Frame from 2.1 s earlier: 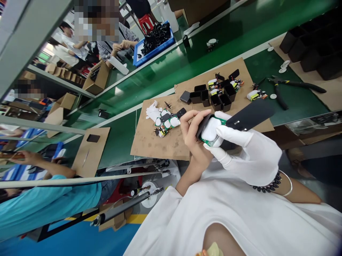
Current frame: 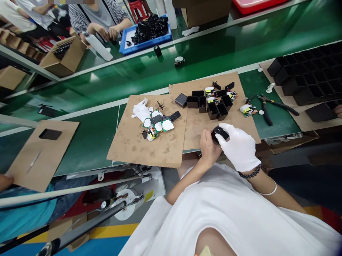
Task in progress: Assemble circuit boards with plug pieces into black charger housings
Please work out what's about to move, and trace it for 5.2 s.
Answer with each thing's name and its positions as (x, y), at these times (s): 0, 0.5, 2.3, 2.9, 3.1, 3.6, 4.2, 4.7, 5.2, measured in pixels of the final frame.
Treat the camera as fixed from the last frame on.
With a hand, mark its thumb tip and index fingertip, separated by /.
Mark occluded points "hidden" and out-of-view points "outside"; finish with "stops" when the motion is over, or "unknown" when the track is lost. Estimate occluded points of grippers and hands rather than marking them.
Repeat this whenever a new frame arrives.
black charger housing: (218, 135) (217, 134) (255, 98) (281, 104) (294, 109) outside (275, 102) (221, 39) (217, 42)
circuit board with plug piece: (179, 61) (179, 61) (157, 58) (196, 119) (196, 119) (193, 126) (187, 126) stops
left hand: (218, 137)/(215, 132) (217, 139)/(214, 128) (168, 57)/(158, 60) (191, 127)/(188, 115) (197, 132)/(190, 118) (197, 139)/(191, 125) (194, 142)/(187, 125) (191, 133)/(178, 122) (186, 136)/(177, 124)
right hand: (219, 134)/(220, 126) (217, 137)/(217, 130) (232, 129)/(230, 124) (232, 126)/(229, 123) (235, 127)/(233, 124) (262, 118)/(250, 120) (254, 114)/(244, 114) (217, 52)/(225, 48) (206, 66)/(205, 58)

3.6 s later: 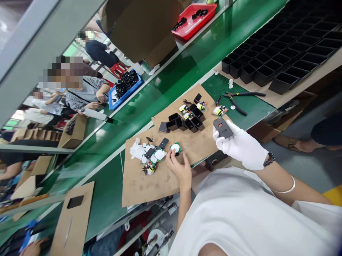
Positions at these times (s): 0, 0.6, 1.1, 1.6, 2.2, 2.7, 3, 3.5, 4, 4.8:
black charger housing: (223, 129) (180, 131) (163, 78) (152, 89) (121, 121) stops
circuit board with plug piece: (175, 149) (175, 149) (174, 148) (173, 149) (190, 153) (188, 151) (205, 143) (226, 136) (204, 136) (197, 164)
black charger housing: (191, 124) (191, 124) (191, 124) (191, 124) (191, 124) (191, 124) (191, 124) (191, 136) (196, 140) (190, 161)
left hand: (189, 155)/(178, 145) (190, 158)/(176, 147) (182, 152)/(167, 147) (179, 157)/(165, 151) (173, 165)/(166, 160) (174, 156)/(170, 153) (189, 141)/(185, 132) (194, 141)/(196, 140) (204, 146)/(190, 135) (199, 164)/(185, 149)
right hand: (224, 119)/(215, 125) (205, 124)/(196, 129) (173, 80)/(176, 75) (166, 96)/(164, 90) (184, 140)/(183, 138) (188, 154)/(188, 153) (206, 138)/(198, 134) (231, 131)/(220, 131) (208, 144)/(206, 133) (207, 172)/(193, 179)

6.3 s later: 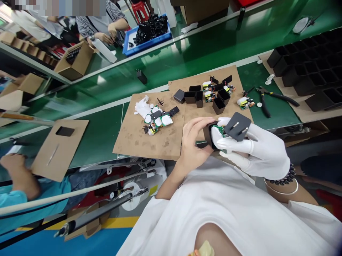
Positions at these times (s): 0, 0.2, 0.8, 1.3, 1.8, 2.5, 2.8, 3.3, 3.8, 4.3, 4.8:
circuit board with plug piece: (219, 136) (215, 127) (212, 128) hidden hidden hidden hidden hidden hidden hidden hidden
black charger housing: (211, 135) (209, 128) (210, 128) (216, 127) (215, 126) (217, 124) (217, 123) (218, 125) (223, 121) (223, 124) (224, 125)
left hand: (215, 138)/(215, 122) (213, 134)/(210, 120) (216, 140)/(212, 122) (223, 133)/(215, 121) (216, 130)/(213, 117) (218, 132)/(214, 119) (219, 132)/(215, 118) (218, 131)/(215, 118) (205, 133)/(199, 122) (226, 129)/(222, 115) (227, 131)/(223, 115)
right hand: (224, 147)/(216, 144) (214, 135)/(207, 130) (217, 126)/(211, 119) (219, 125)/(214, 118) (218, 123)/(216, 119) (217, 129)/(216, 123) (216, 127)/(216, 122) (216, 128)/(214, 122) (221, 126)/(220, 121) (220, 129)/(218, 119) (221, 130)/(219, 119)

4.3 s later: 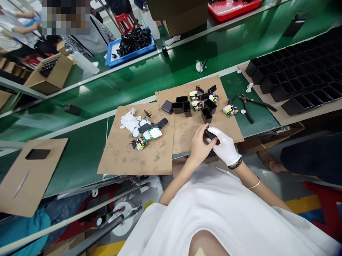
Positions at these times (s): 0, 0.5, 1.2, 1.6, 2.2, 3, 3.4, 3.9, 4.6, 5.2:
black charger housing: (211, 135) (212, 136) (214, 131) (216, 130) (206, 124) (173, 83) (161, 69) stops
circuit board with plug piece: (200, 66) (200, 66) (200, 66) (200, 66) (200, 66) (200, 66) (118, 71) (170, 126) (208, 135) (212, 137)
left hand: (215, 138)/(210, 125) (216, 140)/(211, 125) (206, 138)/(201, 123) (188, 139)/(187, 133) (186, 139)/(187, 134) (182, 142)/(184, 139) (180, 142)/(182, 139) (171, 145)/(174, 144) (187, 128)/(189, 128) (211, 118)/(208, 112)
right hand: (210, 138)/(207, 128) (211, 138)/(208, 129) (211, 134)/(208, 129) (212, 131)/(214, 126) (216, 116)/(200, 119) unknown

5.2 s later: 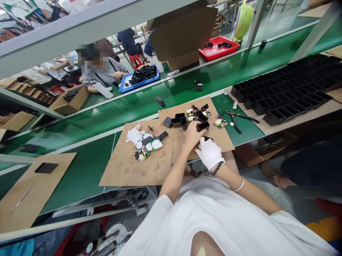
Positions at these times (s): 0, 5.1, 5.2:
black charger housing: (203, 127) (189, 143) (191, 143)
left hand: (204, 130)/(201, 125) (193, 150)/(188, 144) (193, 148)/(189, 144)

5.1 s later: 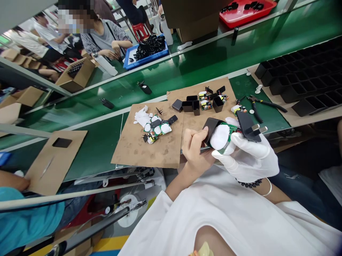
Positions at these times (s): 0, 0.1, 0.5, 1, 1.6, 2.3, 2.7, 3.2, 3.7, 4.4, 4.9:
left hand: (215, 139)/(209, 131) (215, 136)/(208, 131) (212, 136)/(205, 125) (214, 142)/(207, 124) (217, 136)/(209, 126) (198, 141)/(188, 132) (211, 132)/(207, 123) (212, 129)/(215, 122) stops

